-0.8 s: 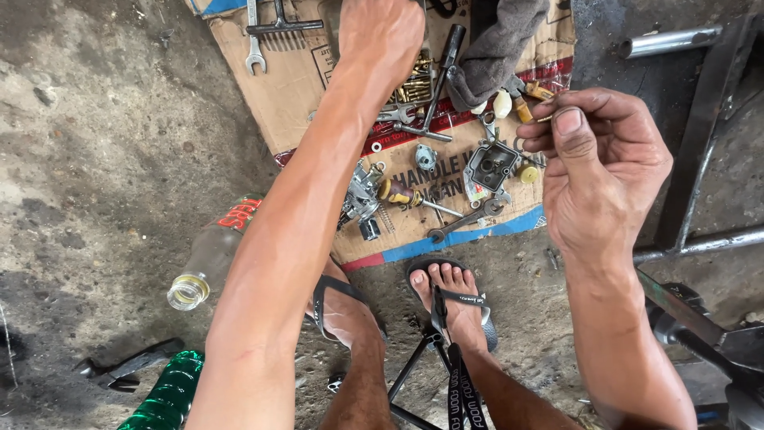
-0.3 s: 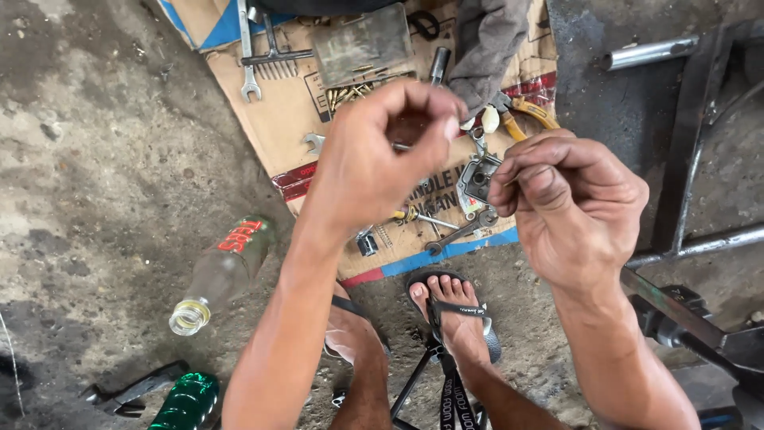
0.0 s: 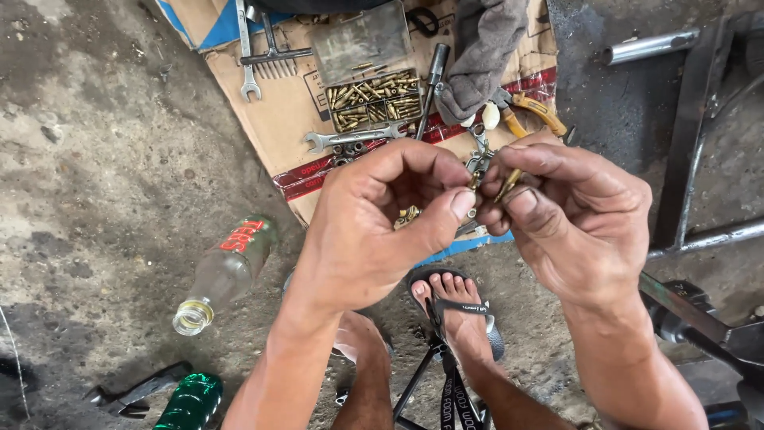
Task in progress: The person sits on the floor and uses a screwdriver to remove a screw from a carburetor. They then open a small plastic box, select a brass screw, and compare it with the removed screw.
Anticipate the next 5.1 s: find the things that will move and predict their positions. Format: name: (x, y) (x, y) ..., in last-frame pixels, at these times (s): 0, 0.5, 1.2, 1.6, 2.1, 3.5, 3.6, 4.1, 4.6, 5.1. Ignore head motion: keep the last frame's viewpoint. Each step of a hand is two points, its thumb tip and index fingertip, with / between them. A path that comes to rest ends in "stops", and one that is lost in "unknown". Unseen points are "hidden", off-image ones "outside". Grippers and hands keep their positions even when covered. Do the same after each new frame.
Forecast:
long brass screw (carburetor jet): (507, 185) (520, 204) (529, 205) (534, 210) (533, 211) (530, 219) stops
short brass screw (carburetor jet): (473, 184) (493, 210) (507, 217) (509, 222) (505, 223) (510, 230) (509, 230) (513, 231) (509, 227) (515, 234)
left hand: (467, 205)/(460, 186) (479, 233)/(466, 206) (486, 243)/(487, 193) stops
right hand: (519, 205)/(515, 159) (527, 230)/(521, 170) (540, 228)/(528, 178) (548, 228)/(535, 181) (545, 227)/(534, 183) (541, 240)/(535, 188) (537, 238)/(536, 184) (542, 238)/(541, 192) (540, 232)/(536, 198) (536, 239)/(539, 188)

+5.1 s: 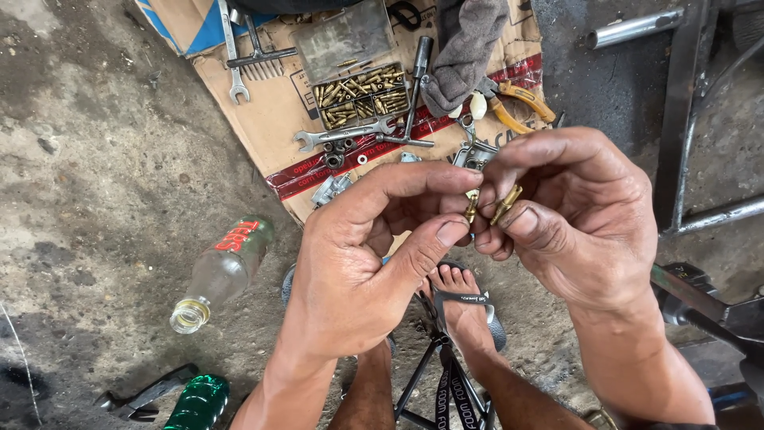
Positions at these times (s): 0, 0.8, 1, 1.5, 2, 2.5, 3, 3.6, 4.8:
long brass screw (carburetor jet): (506, 203) (498, 221) (496, 226) (527, 184) (522, 174) (517, 165) (517, 217) hidden hidden
short brass screw (carburetor jet): (472, 208) (471, 202) (465, 201) (476, 209) (355, 43) (401, 42) (401, 42) (401, 42) hidden
left hand: (456, 224)/(467, 178) (452, 216)/(463, 184) (447, 215)/(459, 187) (454, 217)/(458, 183) (358, 45)/(360, 30) (398, 93)/(401, 73) (503, 238)/(494, 213) (487, 232)/(477, 231) unknown
right hand: (512, 219)/(514, 169) (501, 216)/(485, 192) (498, 237)/(480, 200) (518, 194)/(509, 187) (548, 130)/(534, 141) (542, 162)/(516, 152) (551, 214)/(517, 195) (515, 215)/(491, 234) unknown

